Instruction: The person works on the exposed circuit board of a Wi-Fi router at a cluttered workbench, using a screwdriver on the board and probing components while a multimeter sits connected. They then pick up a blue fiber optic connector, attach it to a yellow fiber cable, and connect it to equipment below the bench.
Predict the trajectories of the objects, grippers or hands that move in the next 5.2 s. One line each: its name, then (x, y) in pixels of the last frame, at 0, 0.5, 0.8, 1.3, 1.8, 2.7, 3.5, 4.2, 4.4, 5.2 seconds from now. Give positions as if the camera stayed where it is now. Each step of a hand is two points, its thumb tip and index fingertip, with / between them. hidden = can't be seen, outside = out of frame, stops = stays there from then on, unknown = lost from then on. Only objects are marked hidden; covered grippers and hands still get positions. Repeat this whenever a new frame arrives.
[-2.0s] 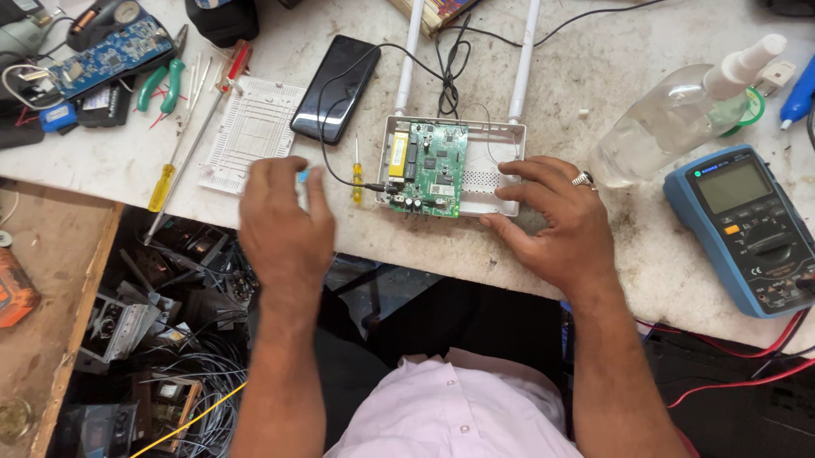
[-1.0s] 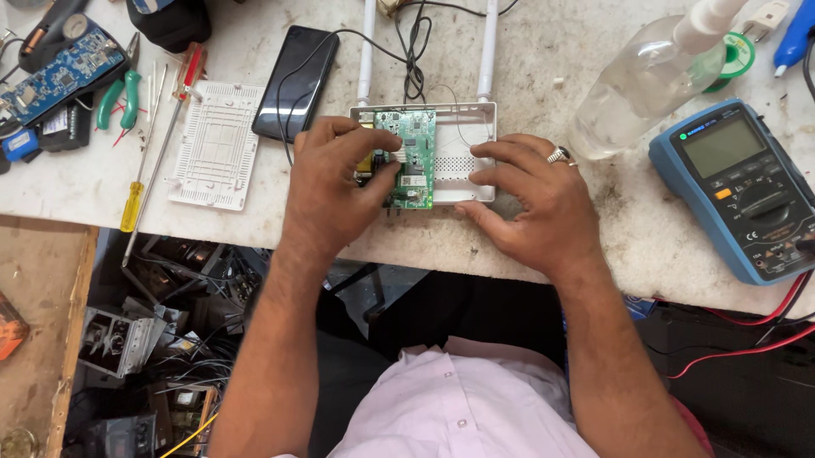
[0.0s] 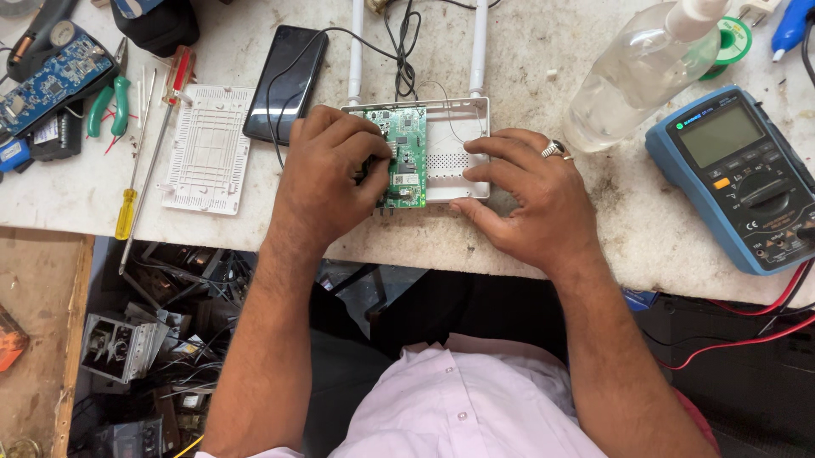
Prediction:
left hand: (386, 161)/(386, 155) (382, 160)/(383, 154) (381, 160)/(388, 140) (384, 150)/(384, 138) (392, 155)/(391, 147) (388, 156)/(389, 152) (360, 172)/(370, 124) (392, 232)/(373, 149) stops
right hand: (454, 208)/(470, 179) (438, 217)/(447, 183) (418, 226)/(423, 172) (421, 218)/(421, 186) (423, 216)/(423, 187) (421, 215)/(418, 189) (417, 217)/(417, 177) stops

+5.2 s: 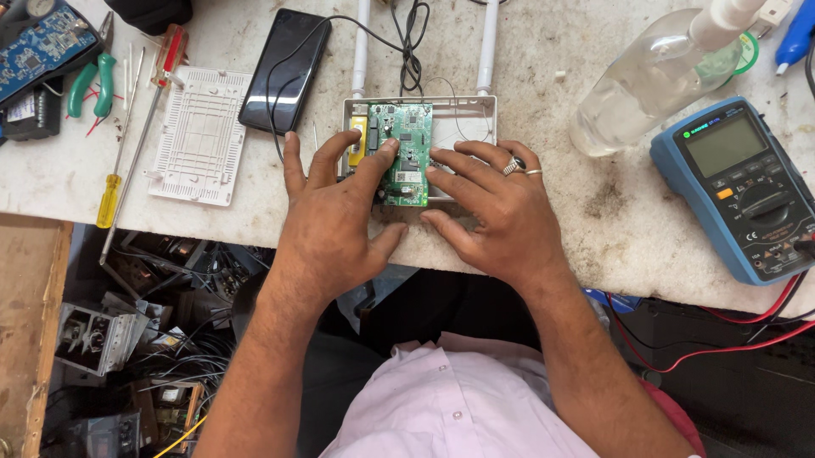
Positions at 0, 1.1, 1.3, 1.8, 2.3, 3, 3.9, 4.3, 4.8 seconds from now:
left hand: (403, 227)/(390, 138) (431, 230)/(383, 139) (426, 227)/(381, 138) (413, 228)/(379, 133) (411, 225)/(379, 134) (408, 217)/(378, 130) (374, 237)/(364, 217) (439, 232)/(376, 139) (435, 234)/(376, 142)

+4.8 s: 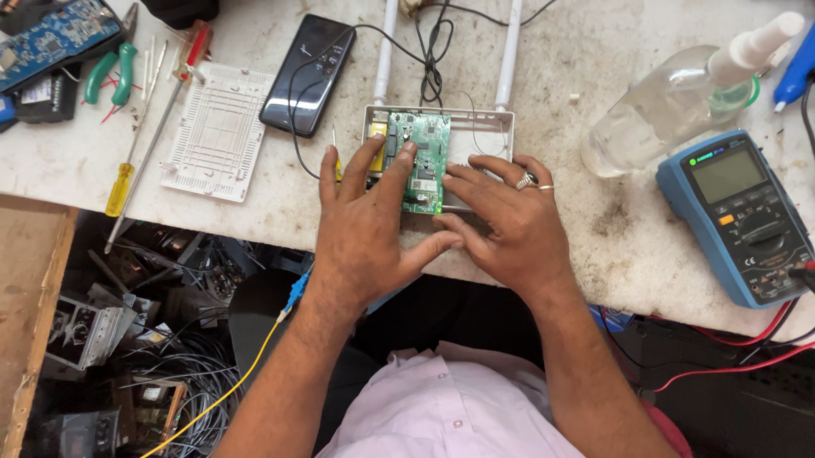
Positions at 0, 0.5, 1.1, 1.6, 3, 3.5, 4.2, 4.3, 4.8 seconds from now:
left hand: (458, 244)/(408, 151) (446, 238)/(403, 146) (442, 239)/(401, 148) (440, 237)/(402, 148) (443, 239)/(406, 142) (406, 273)/(385, 246) (418, 273)/(411, 255) stops

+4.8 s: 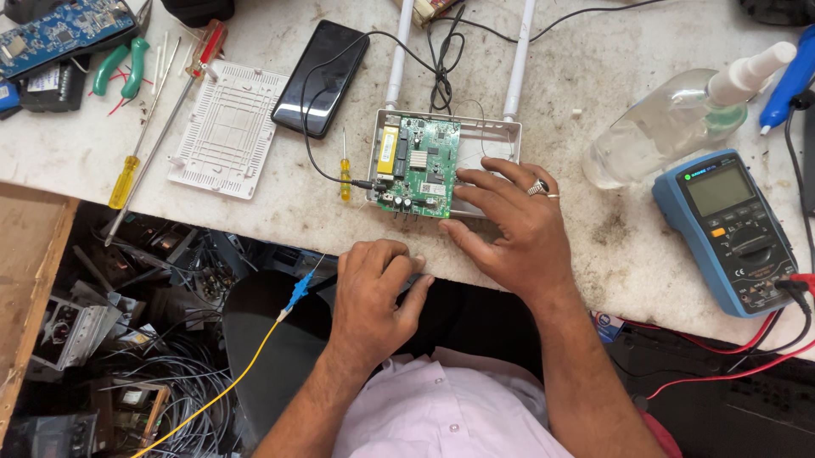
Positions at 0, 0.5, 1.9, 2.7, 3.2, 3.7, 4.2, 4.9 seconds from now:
left hand: (427, 283)/(420, 267) (431, 286)/(420, 266) (415, 188)/(422, 151) (423, 200)/(425, 156) (424, 199)/(426, 156) (425, 202)/(429, 157) (410, 165)/(417, 145) (422, 171)/(426, 151)
right hand: (445, 228)/(455, 193) (446, 227)/(456, 194) (453, 227)/(468, 180) stops

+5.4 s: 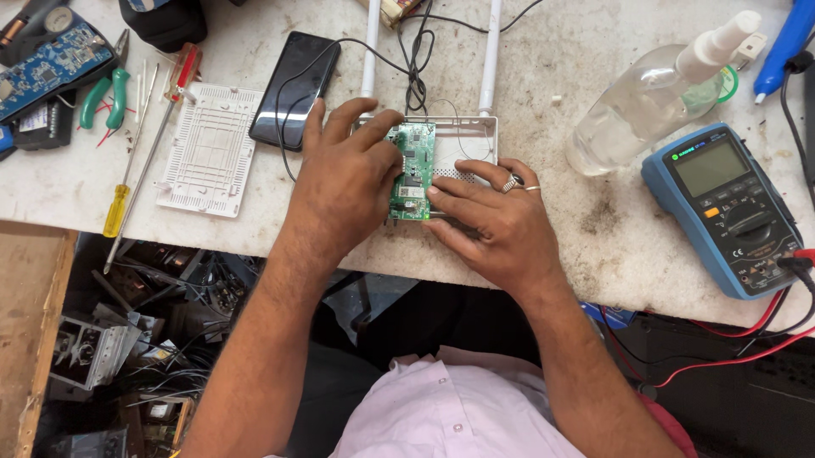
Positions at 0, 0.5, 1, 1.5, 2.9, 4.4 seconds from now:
yellow fiber cable with blue plug: hidden hidden hidden (271, 329) (276, 373) (302, 389)
blue fiber coupler: hidden hidden hidden (279, 313) (325, 341) (334, 380)
blue connector on thin white fiber: hidden hidden hidden (288, 300) (336, 325) (351, 329)
left hand: (394, 168)/(394, 165) (397, 170)/(395, 168) (336, 214)/(335, 206) (278, 333)/(245, 312) (318, 373)/(301, 357) (320, 383)/(327, 391)
right hand: (428, 228)/(432, 197) (428, 229)/(432, 198) (430, 233)/(440, 183) (430, 224)/(440, 199) (339, 320)/(316, 327) (366, 318)/(348, 325)

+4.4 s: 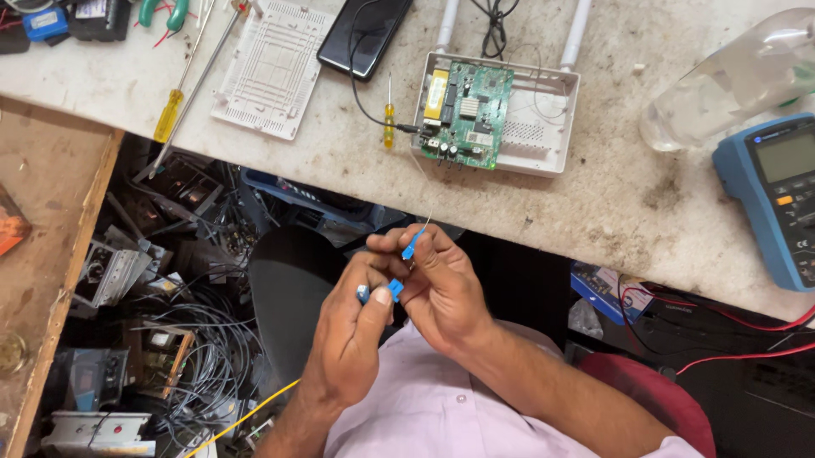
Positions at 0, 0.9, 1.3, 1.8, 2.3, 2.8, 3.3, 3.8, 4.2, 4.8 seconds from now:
yellow fiber cable with blue plug: (363, 294) (356, 281) (358, 276) (338, 278) (379, 277) (374, 272) (373, 274) (366, 272) (373, 279) (375, 292)
blue fiber coupler: (395, 290) (387, 275) (389, 270) (395, 255) (390, 255) (387, 255) (387, 258) (379, 259) (386, 263) (385, 275)
blue connector on thin white fiber: (410, 249) (396, 261) (399, 258) (406, 239) (399, 240) (398, 241) (397, 244) (394, 247) (398, 249) (395, 260)
left hand: (382, 290)/(385, 300) (375, 275)/(382, 291) (377, 272)/(382, 291) (344, 279)/(348, 277) (374, 292)/(389, 285) (375, 282)/(373, 267) (375, 284)/(371, 269) (367, 283)/(361, 263) (376, 290)/(376, 286) (365, 295)/(374, 301)
right hand: (430, 238)/(411, 243) (403, 258)/(389, 257) (409, 253)/(391, 252) (423, 233)/(403, 230) (417, 233)/(398, 229) (414, 234)/(399, 230) (412, 236)/(396, 234) (406, 246)/(389, 238) (409, 247)/(394, 243) (407, 253)/(393, 254)

